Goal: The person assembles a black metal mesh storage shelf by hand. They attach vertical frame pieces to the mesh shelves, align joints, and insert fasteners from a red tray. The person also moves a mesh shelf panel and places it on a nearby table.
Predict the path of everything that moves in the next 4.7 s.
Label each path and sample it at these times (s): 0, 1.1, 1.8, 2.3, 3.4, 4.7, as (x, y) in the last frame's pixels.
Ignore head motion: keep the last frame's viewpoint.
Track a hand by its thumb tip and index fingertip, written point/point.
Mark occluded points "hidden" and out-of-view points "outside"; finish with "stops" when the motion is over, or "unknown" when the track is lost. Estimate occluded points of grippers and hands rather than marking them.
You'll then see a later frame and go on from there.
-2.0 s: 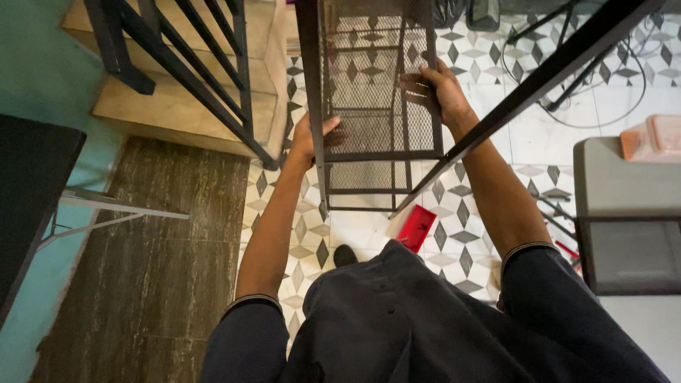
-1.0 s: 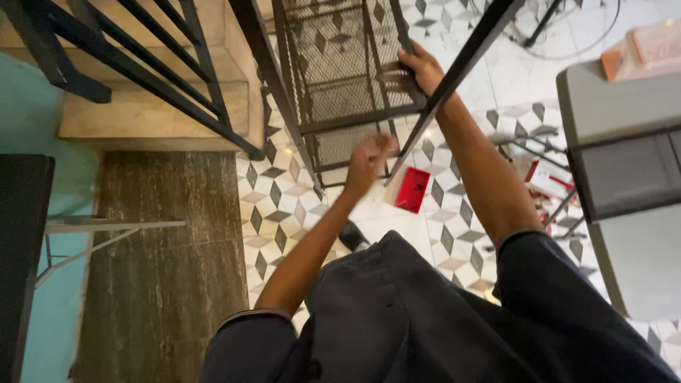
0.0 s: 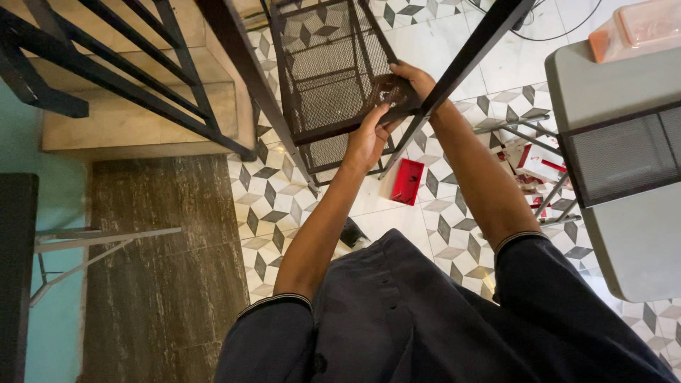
black mesh shelf panel: (335, 66) (334, 79) (338, 97) (360, 79) stops
red plastic tray: (406, 182) (406, 182) (406, 182) (406, 182) (406, 182) (431, 193)
left hand: (383, 105)/(394, 100) (360, 132)/(367, 136) (357, 149)/(361, 154) (411, 188)/(398, 185) (408, 194)/(402, 195) (422, 194)/(416, 193)
right hand: (393, 65)/(382, 66) (393, 107)/(382, 111) (419, 153)/(415, 151) (445, 186)/(441, 184) (432, 196)/(432, 194) (441, 205)/(442, 198)

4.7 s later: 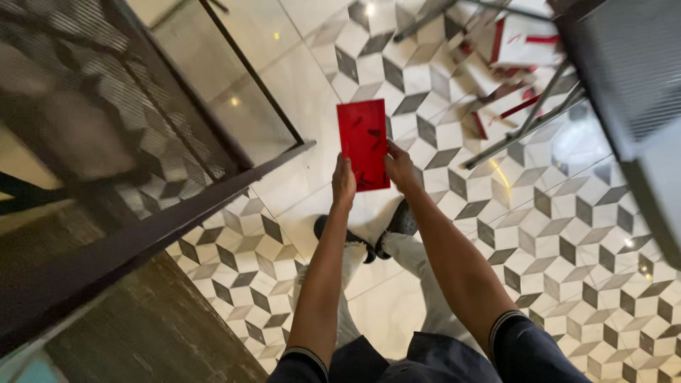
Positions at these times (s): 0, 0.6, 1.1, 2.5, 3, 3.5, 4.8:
red plastic tray: (364, 145) (433, 191) outside outside stops
gray folding table: (644, 96) (644, 96) (644, 96) (644, 96) (645, 109) (623, 91) (667, 65)
left hand: (346, 157)/(341, 152) (399, 215)/(389, 187) (609, 250)/(594, 205) (614, 40)/(566, 10) (585, 9)/(567, 20) (537, 6)/(523, 17) (667, 263)/outside
right hand: (385, 158)/(386, 140) (469, 201)/(470, 169) outside (656, 299)/(665, 317) (680, 305)/(668, 318) (650, 302)/(639, 321) (636, 301)/(650, 304)

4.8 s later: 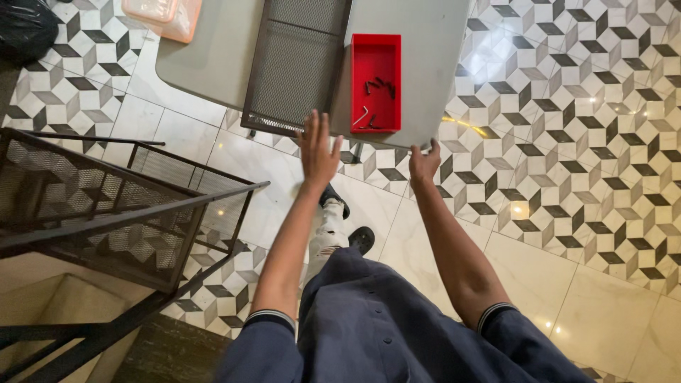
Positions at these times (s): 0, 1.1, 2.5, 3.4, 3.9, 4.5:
gray folding table: (319, 48) (237, 123) stops
small black screw: hidden hidden (355, 100) (267, 165) (214, 217) (175, 250)
left hand: (340, 134)/(322, 111) (342, 170)/(326, 138) (355, 161)/(328, 143) (268, 237)/(238, 234) (202, 275)/(175, 272) (174, 291)/(151, 288)
right hand: (413, 144)/(434, 136) (348, 145)/(351, 136) (357, 111)/(361, 102) (266, 168)/(265, 166) (215, 219)/(218, 218) (169, 253)/(184, 252)

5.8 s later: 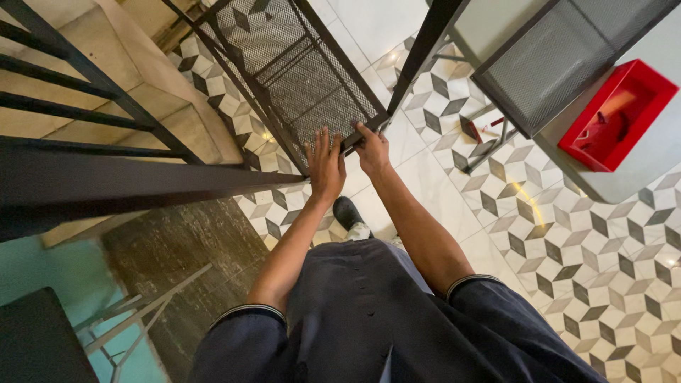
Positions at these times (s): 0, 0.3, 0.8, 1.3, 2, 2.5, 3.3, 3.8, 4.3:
black mesh shelf panel: (293, 72) (288, 67) (295, 80) (294, 84) (282, 50) (276, 51) (263, 59) (266, 46) (271, 35)
left hand: (341, 154)/(337, 132) (337, 148)/(331, 127) (333, 154)/(339, 145) (351, 140)/(353, 136) (372, 143)/(373, 127) (369, 131)/(376, 127) (346, 129)/(350, 128) (348, 123)/(359, 112) (353, 107)/(360, 104)
right hand: (361, 125)/(362, 123) (355, 115)/(358, 113) (362, 124)/(367, 123) (427, 133)/(424, 131) (394, 78)/(413, 70) (385, 81)/(410, 79) (423, 150)/(423, 139) (418, 139)/(416, 131) (464, 52)/(441, 52)

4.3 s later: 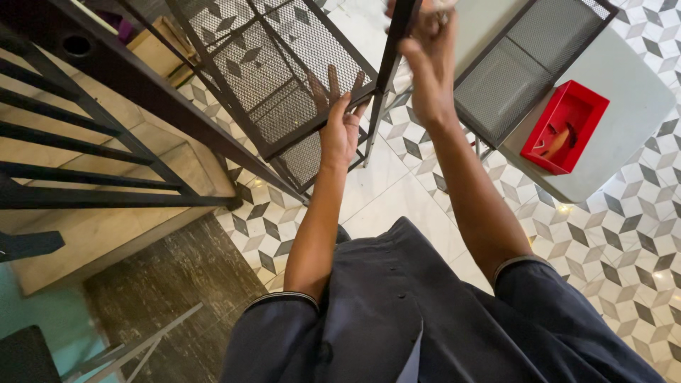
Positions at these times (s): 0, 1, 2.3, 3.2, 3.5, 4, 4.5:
black mesh shelf panel: (275, 53) (279, 48) (275, 87) (277, 96) (277, 92) (295, 85) (295, 85)
left hand: (346, 96)/(352, 94) (351, 88)/(355, 83) (340, 112)/(345, 109) (313, 144)/(317, 147) (329, 141)/(328, 145) (436, 12)/(432, 25) (436, 22)/(420, 49)
right hand: (432, 18)/(415, 24) (391, 24)/(388, 14) (410, 93)/(398, 89) (403, 100)/(394, 102) (407, 100)/(396, 104) (396, 107)/(388, 111) (400, 104)/(396, 98)

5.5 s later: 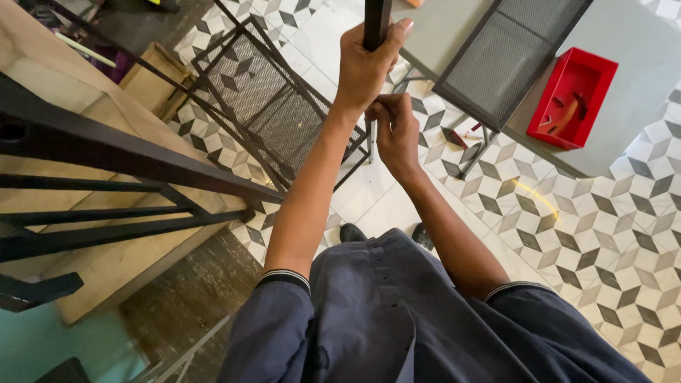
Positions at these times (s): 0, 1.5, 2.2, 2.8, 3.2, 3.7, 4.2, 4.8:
black mesh shelf panel: (271, 104) (271, 104) (271, 104) (271, 104) (271, 104) (271, 104) (277, 96) (275, 80)
small black screw: (375, 105) (382, 88) (384, 87) (386, 92) (389, 84) stops
left hand: (404, 28)/(393, 58) (405, 51)/(389, 70) (408, 48)/(391, 68) (407, 66)/(396, 46) (313, 107)/(327, 92) (331, 151)/(323, 154) (312, 161)/(293, 176) (297, 162)/(277, 190)
right hand: (379, 105)/(381, 103) (374, 103)/(384, 97) (378, 102)/(387, 96) (374, 107)/(390, 88) (369, 110)/(381, 92) (378, 111)/(389, 96) (365, 142)/(364, 135) (348, 147)/(353, 122)

